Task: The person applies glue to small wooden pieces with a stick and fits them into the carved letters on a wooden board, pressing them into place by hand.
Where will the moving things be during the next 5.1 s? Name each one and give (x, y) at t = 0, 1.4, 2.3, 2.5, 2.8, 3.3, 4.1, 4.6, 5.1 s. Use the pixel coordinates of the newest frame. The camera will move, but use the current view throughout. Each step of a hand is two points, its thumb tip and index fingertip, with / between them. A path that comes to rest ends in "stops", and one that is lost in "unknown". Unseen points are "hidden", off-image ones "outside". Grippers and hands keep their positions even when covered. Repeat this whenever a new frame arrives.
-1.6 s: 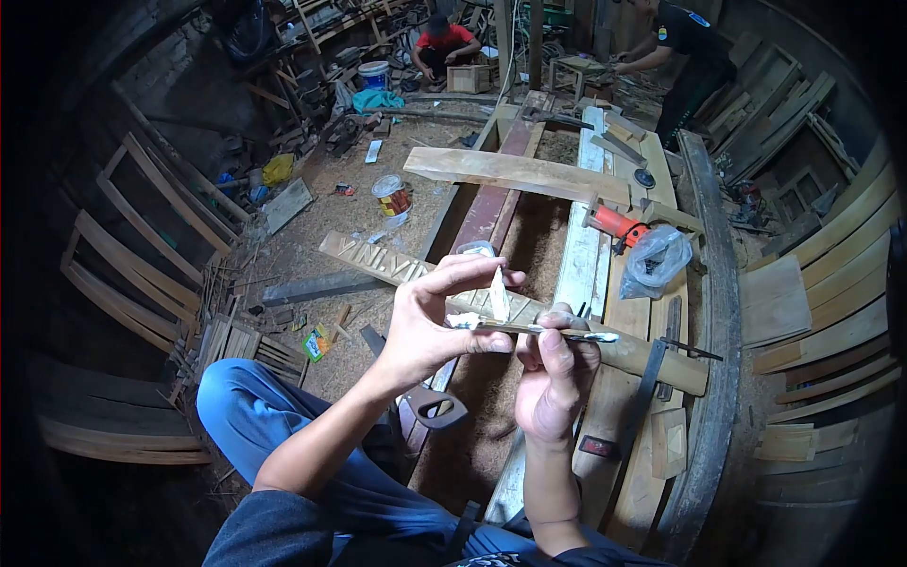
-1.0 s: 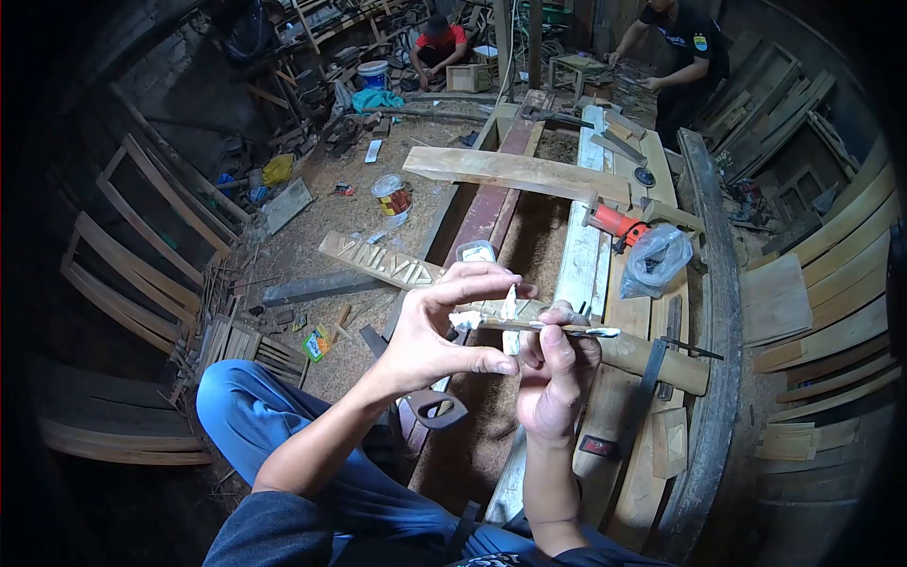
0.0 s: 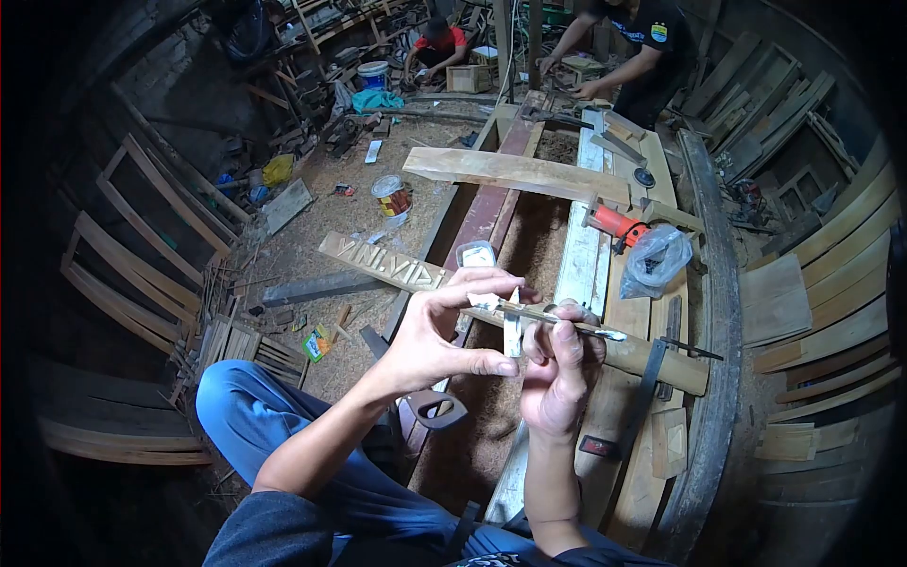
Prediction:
right hand: (564, 326)/(556, 313) (551, 325)/(543, 307) (550, 316)/(549, 303) (551, 316)/(552, 303) (549, 315)/(550, 301) (552, 317)/(550, 301) (554, 316)/(550, 304) (562, 318)/(554, 306) (563, 311)/(552, 300)

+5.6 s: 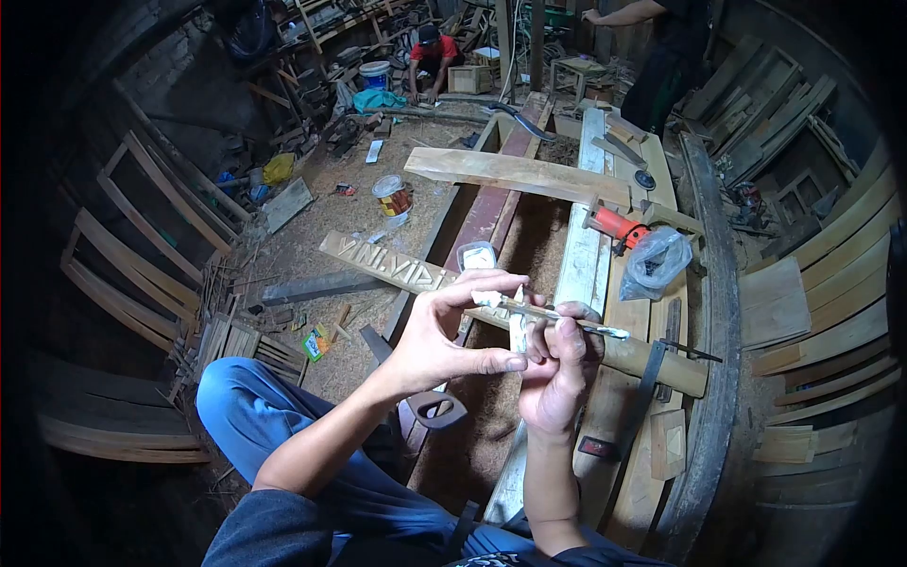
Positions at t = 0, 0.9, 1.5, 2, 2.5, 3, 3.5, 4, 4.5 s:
thin wooden glue stick: (550, 315) (578, 315) (599, 292) (613, 299) (596, 295) (595, 297) (587, 307) (560, 300) (546, 301)
small angled wooden piece: (517, 322) (517, 323) (482, 285) (512, 305) (510, 312) (511, 314) (509, 314) (514, 316) (519, 317)
left hand: (515, 369)/(520, 282) (519, 365)/(521, 276) (492, 310)/(475, 258) (510, 330)/(508, 280) (511, 336)/(509, 284) (515, 340)/(510, 287) (514, 338)/(508, 286) (522, 341)/(515, 288) (523, 344)/(520, 288)
right hand: (569, 317)/(557, 303) (600, 319)/(585, 304) (596, 289)/(599, 282) (612, 294)/(625, 278) (595, 292)/(606, 278) (591, 292)/(593, 288) (580, 299)/(585, 297) (553, 298)/(559, 276) (535, 304)/(544, 283)

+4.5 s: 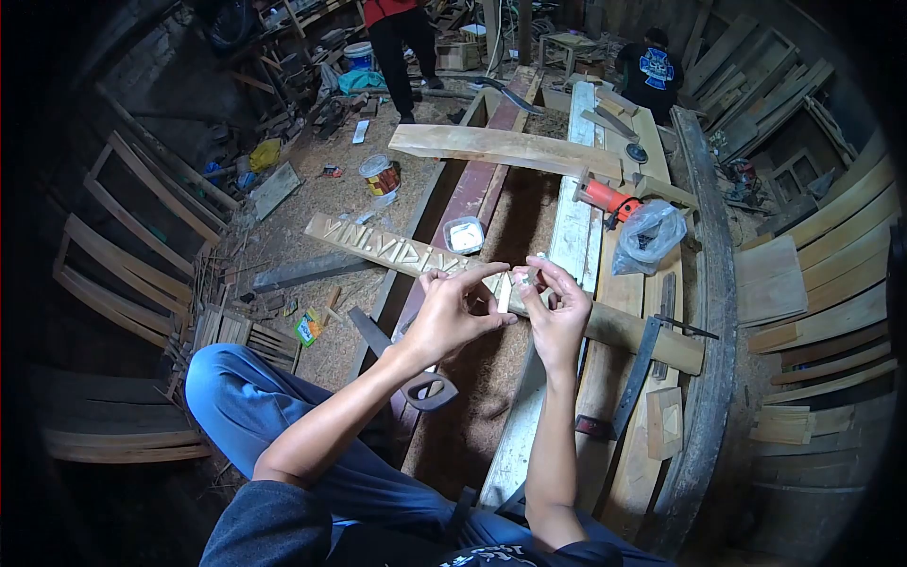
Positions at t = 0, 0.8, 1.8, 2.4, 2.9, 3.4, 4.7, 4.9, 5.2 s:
thin wooden glue stick: (533, 275) (566, 289) (547, 281) (553, 282) stops
small angled wooden piece: (505, 292) (507, 307) (511, 301) (521, 293) stops
left hand: (510, 321)/(505, 262) (509, 322)/(506, 290) (513, 316)/(511, 284) (521, 308)/(522, 277) (517, 304)/(529, 273) (513, 300)/(529, 275) (522, 294)/(518, 284) stops
right hand: (522, 279)/(531, 256) (536, 311)/(563, 275) (530, 302)/(548, 268) (537, 299)/(558, 273) stops

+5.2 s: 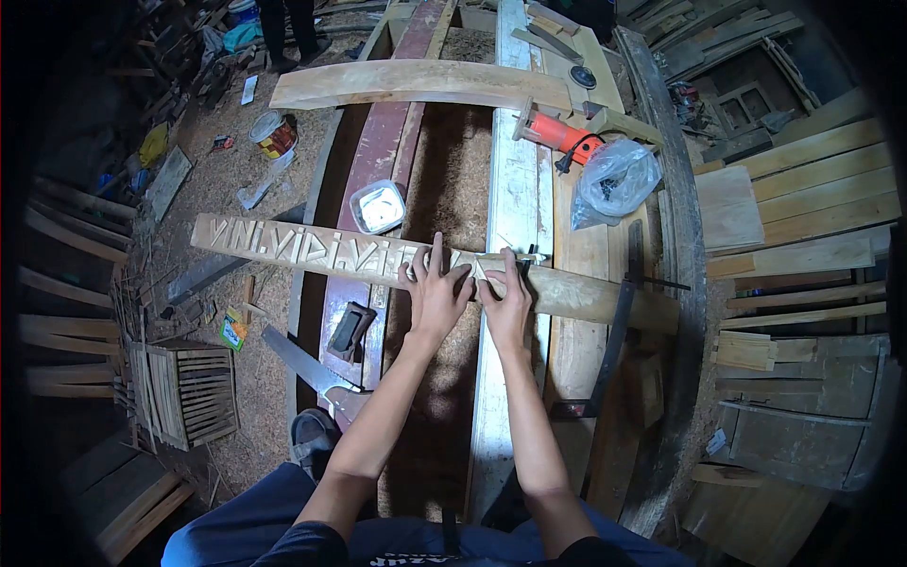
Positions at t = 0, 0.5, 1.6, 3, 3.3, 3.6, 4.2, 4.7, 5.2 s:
thin wooden glue stick: (510, 257) (511, 260) (513, 258) (510, 257) (511, 259) (514, 258) (513, 256) (518, 257) (542, 258)
small angled wooden piece: (480, 271) (480, 271) (480, 271) (480, 271) (480, 271) (480, 271) (487, 268) (491, 270) (500, 273)
left hand: (469, 281)/(465, 266) (452, 281)/(453, 265) (463, 287)/(470, 269) (465, 281)/(467, 268) (461, 283)/(463, 266) (458, 291)/(463, 271) (467, 289)/(471, 269) (466, 289)/(470, 268) (489, 287)/(486, 259)
right hand: (485, 279)/(511, 242) (486, 280)/(514, 246) (488, 280)/(514, 242) (486, 281)/(513, 242) (487, 279)/(513, 244) (490, 275)/(517, 243) (488, 276)/(515, 243) (492, 275)/(519, 244) (507, 281)/(548, 243)

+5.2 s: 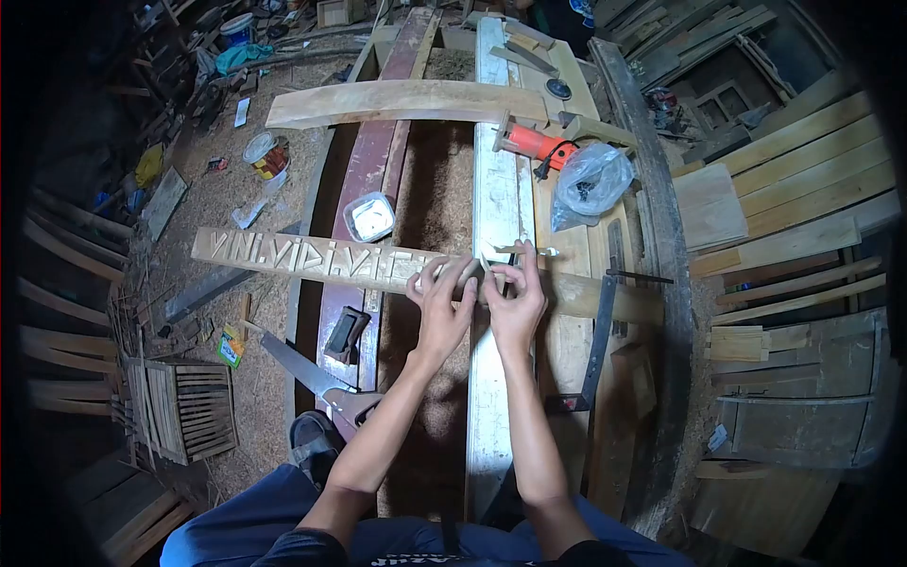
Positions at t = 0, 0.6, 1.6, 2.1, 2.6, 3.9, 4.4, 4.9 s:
thin wooden glue stick: (520, 251) (574, 274) (515, 303) (484, 313) (539, 320) (547, 340) (573, 340) (544, 366)
small angled wooden piece: (483, 268) (529, 288) (415, 354) (425, 365) (482, 362) (409, 362) (424, 370) (432, 400)
left hand: (473, 281)/(469, 256) (520, 296)/(511, 264) (408, 364)/(402, 321) (404, 365)/(392, 328) (442, 399)/(408, 339) (426, 388)/(371, 305) (438, 402)/(392, 320) (445, 431)/(405, 344)
right hand: (490, 275)/(525, 237) (534, 295)/(577, 242) (500, 319)/(511, 269) (439, 357)/(478, 270) (487, 358)/(528, 271) (524, 362)/(532, 290) (583, 339)/(570, 328) (569, 346)/(555, 341)

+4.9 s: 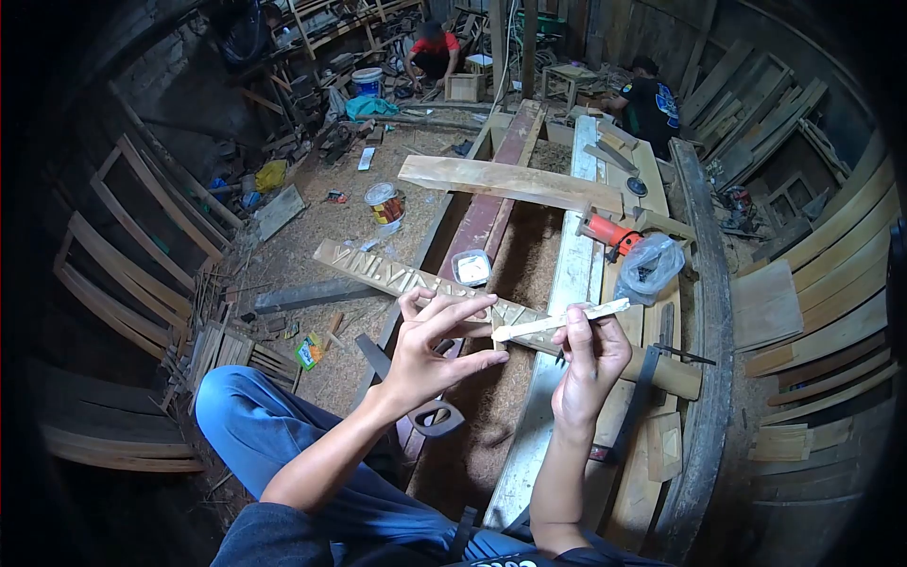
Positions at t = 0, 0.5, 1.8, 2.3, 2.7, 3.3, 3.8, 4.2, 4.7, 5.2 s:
thin wooden glue stick: (561, 320) (564, 322) (550, 334) (559, 336) (570, 337) (593, 344) (584, 339) (580, 349) (584, 338) (586, 346)
small angled wooden piece: (497, 327) (496, 326) (497, 342) (497, 344) (495, 343) (497, 339) (502, 347) stops
left hand: (499, 361)/(492, 294) (496, 358)/(488, 294) (505, 382)/(491, 304) (504, 384)/(493, 306) (501, 381)/(490, 303) (498, 372)/(486, 299) (503, 384)/(498, 308) (502, 388)/(497, 310) stops
right hand: (575, 308)/(569, 309) (580, 311)/(574, 312) (588, 333)/(569, 322) (597, 337)/(579, 323) (602, 339)/(587, 326) (627, 347)/(612, 334) (613, 336)/(600, 328) (611, 339)/(600, 331) (611, 336)/(595, 328) (610, 344)/(598, 331)

